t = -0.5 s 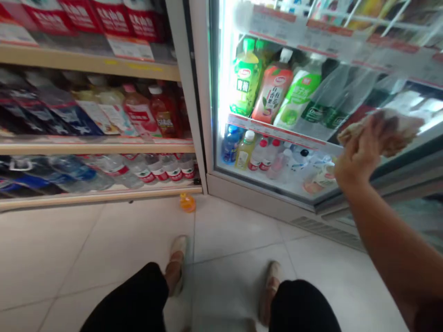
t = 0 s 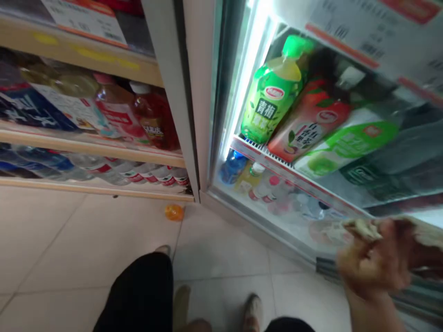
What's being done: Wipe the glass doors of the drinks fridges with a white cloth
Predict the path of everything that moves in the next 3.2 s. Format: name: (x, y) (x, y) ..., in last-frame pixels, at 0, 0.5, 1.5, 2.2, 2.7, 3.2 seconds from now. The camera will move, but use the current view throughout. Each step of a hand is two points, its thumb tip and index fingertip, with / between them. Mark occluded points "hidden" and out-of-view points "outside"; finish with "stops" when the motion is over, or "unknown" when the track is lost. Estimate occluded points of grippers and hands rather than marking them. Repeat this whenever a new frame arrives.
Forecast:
stained white cloth: (395, 242) outside outside outside hidden hidden
orange drink bottle with yellow cap: (174, 213) (174, 213) hidden hidden (213, 200) (245, 229)
right hand: (355, 234)/(387, 223) outside outside (375, 183)/(374, 144) unknown

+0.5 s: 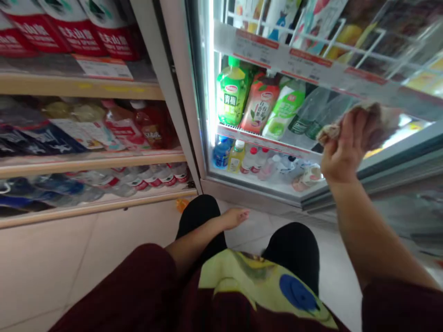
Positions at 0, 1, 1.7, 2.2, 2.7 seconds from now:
stained white cloth: (363, 127) (380, 78) (316, 115) (263, 273) outside
orange drink bottle with yellow cap: (182, 204) hidden hidden (213, 183) (243, 198)
right hand: (332, 140)/(346, 118) (324, 98)/(353, 61) (292, 127)/(285, 107) (221, 252)/(241, 181) outside/(306, 245)

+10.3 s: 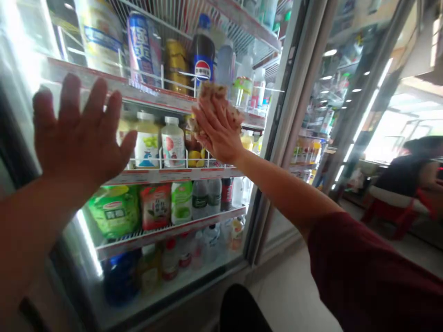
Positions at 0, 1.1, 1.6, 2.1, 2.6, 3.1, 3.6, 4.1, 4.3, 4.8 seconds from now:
stained white cloth: (217, 111) (205, 52) (202, 54) (176, 56) (229, 89) (216, 121) (198, 124) (230, 122) (235, 141) (183, 128)
right hand: (203, 122)/(202, 98) (167, 65)/(175, 82) (173, 46)/(182, 64) (163, 89)/(151, 35) (197, 102)/(210, 71) (193, 137)/(202, 106) (252, 136)/(256, 116) (253, 141)/(257, 122) stops

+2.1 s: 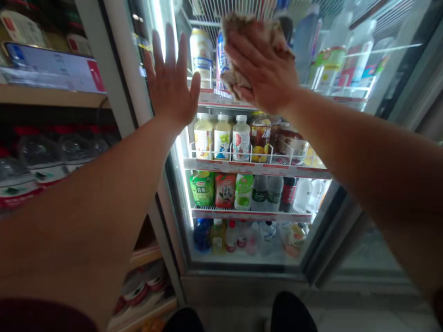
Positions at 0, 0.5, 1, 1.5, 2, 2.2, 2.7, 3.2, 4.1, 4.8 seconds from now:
stained white cloth: (253, 51) (309, 70) (287, 111) (266, 117) (305, 111) (308, 133) (252, 123) (209, 146) (191, 122) (225, 120)
left hand: (195, 79)/(182, 37) (207, 118)/(194, 84) (221, 120)/(209, 82) (275, 143)/(287, 122) (306, 136)/(322, 116) (300, 147)/(313, 130) (257, 153)/(269, 134) (214, 161)/(221, 140) (215, 152)/(215, 128) (244, 149)/(249, 126)
right hand: (239, 88)/(234, 40) (268, 94)/(287, 54) (260, 131)/(272, 98) (336, 126)/(348, 97) (336, 134)/(348, 106) (336, 135)/(348, 105) (335, 135)/(346, 108) (336, 135)/(344, 109) (335, 133)/(347, 105) (332, 137)/(349, 109)

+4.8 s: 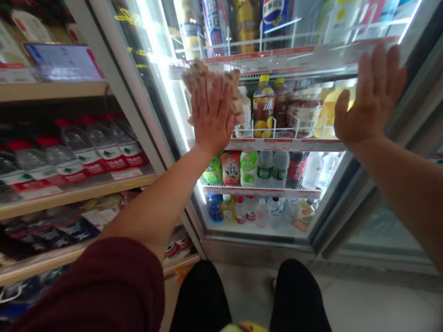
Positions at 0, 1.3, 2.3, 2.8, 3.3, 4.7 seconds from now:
stained white cloth: (212, 92) (203, 114) (192, 137) (249, 122) (289, 99) (231, 103)
left hand: (237, 123)/(239, 96) (223, 144)/(226, 123) (204, 151)/(197, 129) (253, 144)/(260, 123) (293, 132)/(307, 107) (233, 123)/(239, 95)
right hand: (340, 98)/(365, 57) (338, 105)/(364, 58) (345, 99)/(369, 55) (346, 94)/(366, 57) (348, 92)/(365, 58) (350, 100)/(361, 61)

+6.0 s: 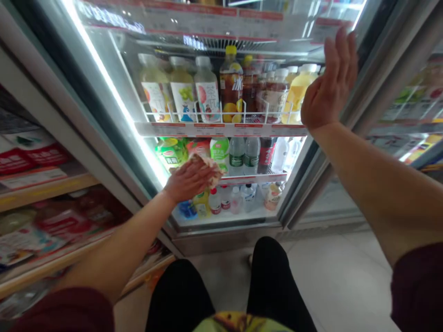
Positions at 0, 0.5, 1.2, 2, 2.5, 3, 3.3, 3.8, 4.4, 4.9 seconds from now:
stained white cloth: (204, 172) (214, 140) (267, 149) (265, 153) (293, 105) (291, 32) (274, 31) outside outside hidden
left hand: (202, 181)/(213, 169) (226, 168)/(238, 154) (264, 166)/(278, 152) (172, 123)/(162, 86) (170, 128)/(163, 97) (172, 129)/(162, 99) (171, 129)/(162, 98) (173, 130)/(160, 96) (169, 130)/(160, 97) (169, 129)/(162, 97)
right hand: (321, 77)/(326, 38) (321, 76)/(324, 39) (312, 89)/(324, 52) (251, 160)/(240, 143) (287, 109)/(292, 80) (255, 69)/(259, 23) (247, 64)/(242, 5) outside outside outside

